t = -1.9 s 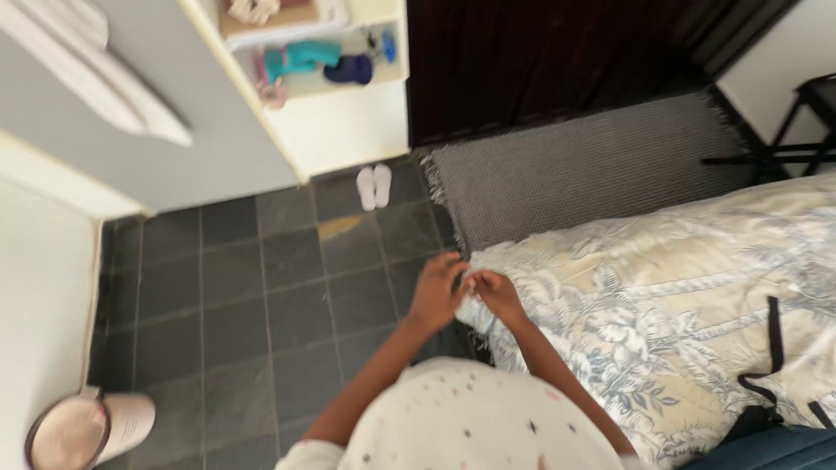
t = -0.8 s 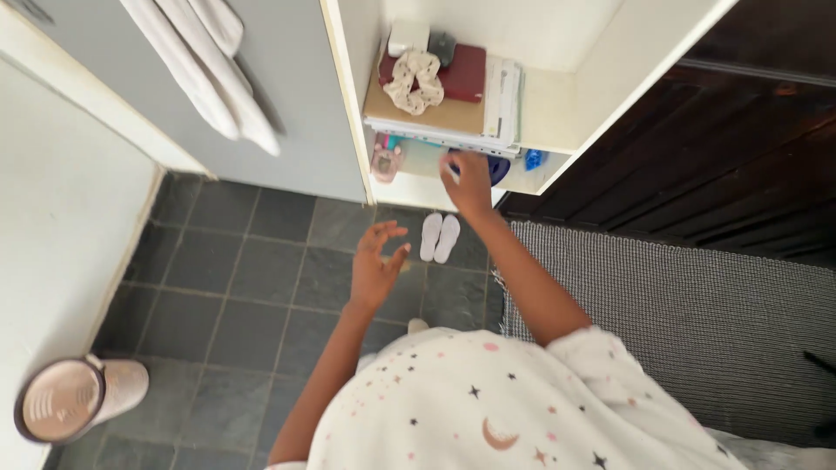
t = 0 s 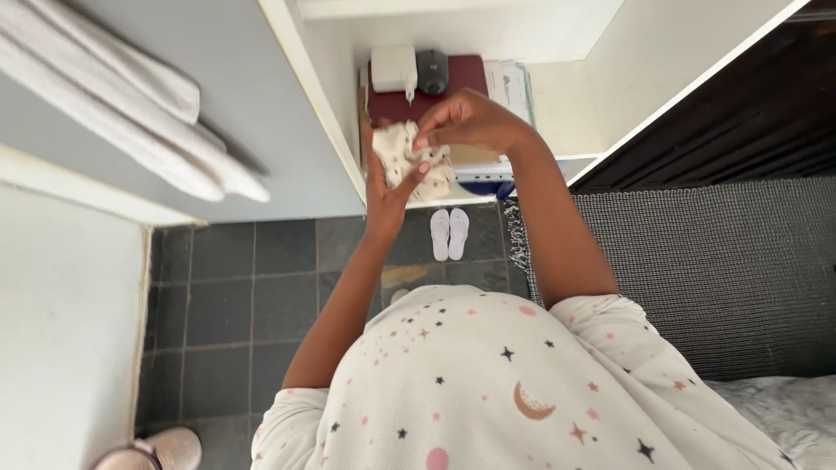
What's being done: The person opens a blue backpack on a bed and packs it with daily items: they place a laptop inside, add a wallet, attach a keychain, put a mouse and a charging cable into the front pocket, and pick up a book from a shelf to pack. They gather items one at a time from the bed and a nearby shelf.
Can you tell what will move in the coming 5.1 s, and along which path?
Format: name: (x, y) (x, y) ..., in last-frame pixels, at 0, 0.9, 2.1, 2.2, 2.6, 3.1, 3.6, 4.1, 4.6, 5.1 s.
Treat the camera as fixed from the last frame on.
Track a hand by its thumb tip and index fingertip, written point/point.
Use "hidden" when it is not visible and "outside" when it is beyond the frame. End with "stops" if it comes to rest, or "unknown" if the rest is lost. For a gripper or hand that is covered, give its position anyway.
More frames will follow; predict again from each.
cream polka-dot scrunchie: (410, 157) (429, 170) (553, 328) (562, 351) outside outside outside outside outside outside
dark grey computer mouse: (432, 70) (436, 68) (631, 403) (642, 447) outside outside outside outside outside outside
left hand: (419, 164)/(367, 122) (406, 168)/(418, 143) (558, 311)/(572, 300) (572, 335)/(582, 325) outside outside outside outside outside outside
right hand: (424, 141)/(417, 140) (435, 88)/(441, 58) (600, 390)/(636, 381) (602, 423)/(644, 417) outside outside outside outside outside outside

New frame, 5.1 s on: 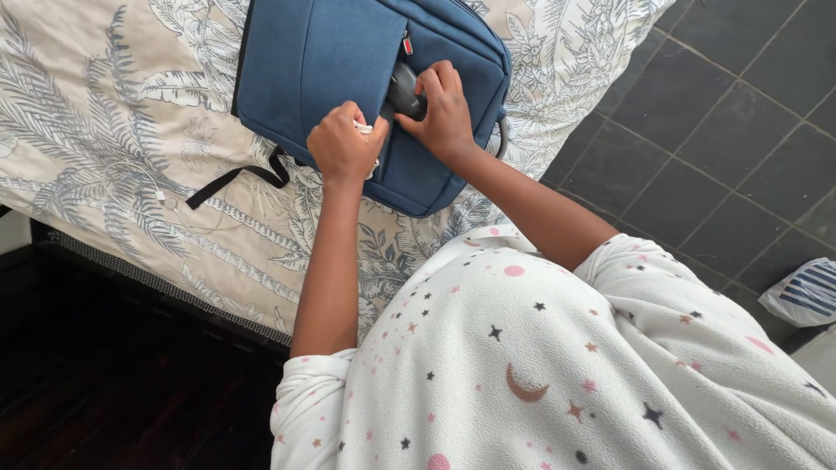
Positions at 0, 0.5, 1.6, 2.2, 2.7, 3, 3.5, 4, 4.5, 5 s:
cream polka-dot scrunchie: (364, 128) (365, 128) (412, 123) (406, 99) hidden hidden hidden hidden hidden hidden
blue backpack: (370, 94) (372, 92) (367, 92) (362, 81) (363, 73) (364, 71) (363, 69) (357, 69) (328, 28) (328, 28)
left hand: (378, 116)/(357, 127) (381, 117)/(361, 127) (379, 97)/(397, 88) (381, 124)/(353, 94) (373, 128)/(344, 94) (377, 121)/(342, 90) (376, 126)/(342, 90) (373, 124)/(335, 94) (370, 119)/(315, 94) (349, 203)/(312, 208)
right hand: (401, 118)/(421, 91) (397, 101)/(411, 86) (407, 131)/(405, 99) (416, 113)/(413, 84) (374, 143)/(356, 136) (378, 105)/(360, 105) (392, 124)/(366, 104) (384, 127)/(369, 117) (401, 97)/(388, 94) (342, 164)/(335, 167)

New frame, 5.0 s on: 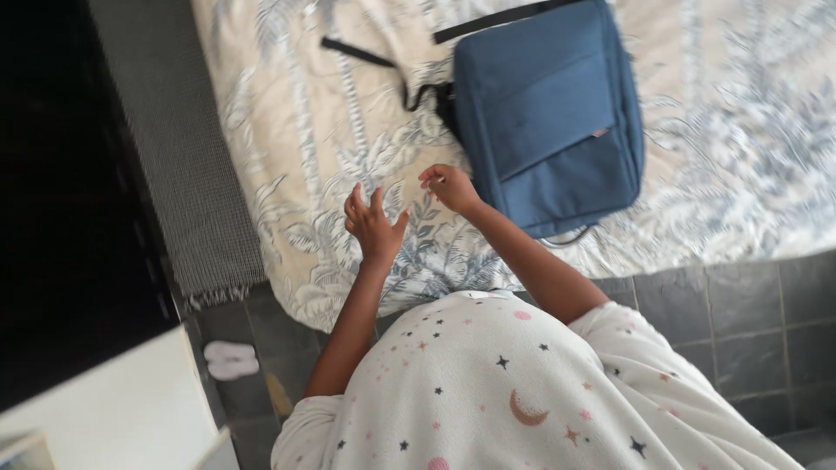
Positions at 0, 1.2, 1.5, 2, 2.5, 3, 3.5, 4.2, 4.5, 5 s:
white charging cable: hidden (440, 137) (548, 143) (639, 154) (568, 230) (637, 165) (635, 167) (594, 189) (535, 153) (584, 189)
left hand: (408, 212)/(381, 185) (424, 150)/(424, 147) (473, 154)/(473, 154) (482, 134)/(484, 132) (547, 182)/(555, 177) (539, 169)/(550, 170) (548, 162)/(543, 173) (591, 160)/(604, 169) (556, 77)/(564, 68) (558, 142)/(560, 173)
right hand: (429, 182)/(421, 178) (469, 137)/(460, 137) (621, 132)/(605, 131) outside (832, 197)/(811, 180) (725, 208)/(704, 207) (816, 162)/(828, 171) (579, 157)/(592, 126) (521, 201)/(506, 181) (604, 163)/(608, 152)

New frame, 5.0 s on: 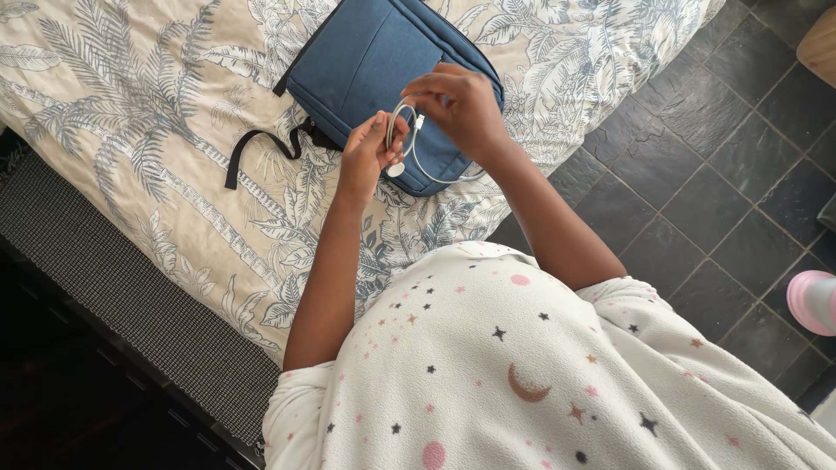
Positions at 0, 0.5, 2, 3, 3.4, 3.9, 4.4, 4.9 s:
white charging cable: (404, 131) (352, 103) (404, 146) (411, 162) (414, 155) (414, 153) (415, 153) (412, 159)
left hand: (379, 112)/(401, 132) (314, 81)/(336, 66) (367, 131)/(388, 148) (400, 142)/(409, 165) (380, 131)/(388, 156) (385, 133)/(397, 156) (391, 136)/(405, 158) (383, 137)/(399, 156)
right hand: (411, 102)/(407, 92) (405, 183)/(380, 172) (414, 129)/(404, 119) (412, 140)/(410, 134) (412, 152)/(399, 131) (415, 144)/(406, 138) (420, 146)/(410, 136) (428, 159)/(413, 139)

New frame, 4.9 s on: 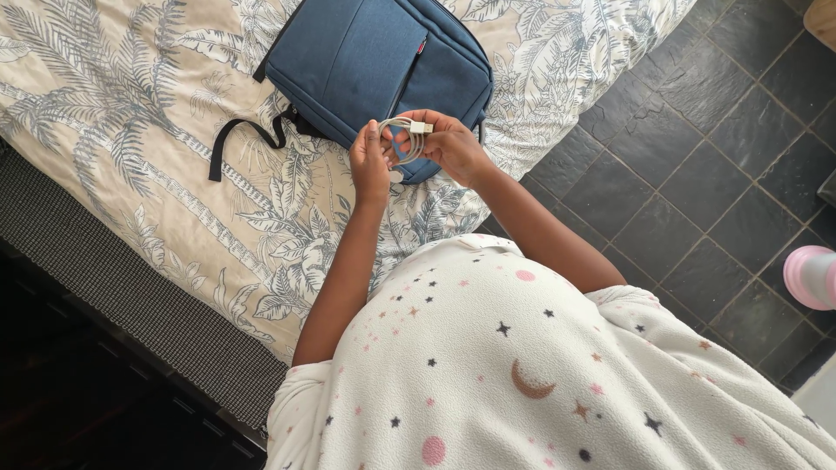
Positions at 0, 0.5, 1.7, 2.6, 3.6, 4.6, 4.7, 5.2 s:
blue backpack: (378, 73) (378, 73) (378, 73) (380, 108) (406, 12) stops
white charging cable: (401, 140) (405, 132) (430, 132) hidden hidden hidden hidden hidden
left hand: (370, 117)/(388, 136) (373, 109)/(394, 123) (383, 137)/(365, 106) (375, 112)/(365, 88) (328, 203)/(291, 207) outside outside outside
right hand: (418, 138)/(401, 118) (426, 129)/(410, 122) (439, 124)/(428, 123) (382, 93)/(369, 90) (327, 204)/(308, 198) outside outside outside

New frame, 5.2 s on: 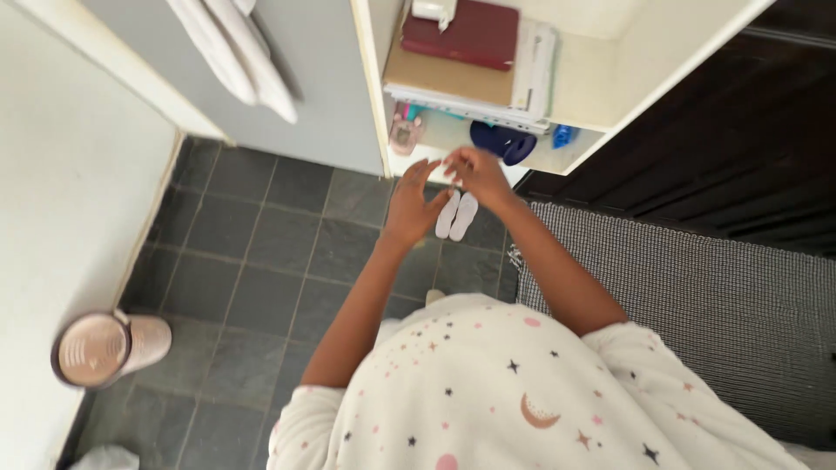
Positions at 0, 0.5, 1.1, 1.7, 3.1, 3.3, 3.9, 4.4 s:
white square power adapter: (434, 8) (434, 8) (450, 26) (501, 67) outside outside outside outside
left hand: (448, 191)/(437, 157) (439, 102)/(431, 66) (441, 70)/(438, 58) (484, 94)/(489, 103) outside outside outside outside
right hand: (449, 160)/(445, 164) (447, 60)/(453, 67) (454, 44)/(471, 49) (510, 101)/(524, 98) outside outside outside outside

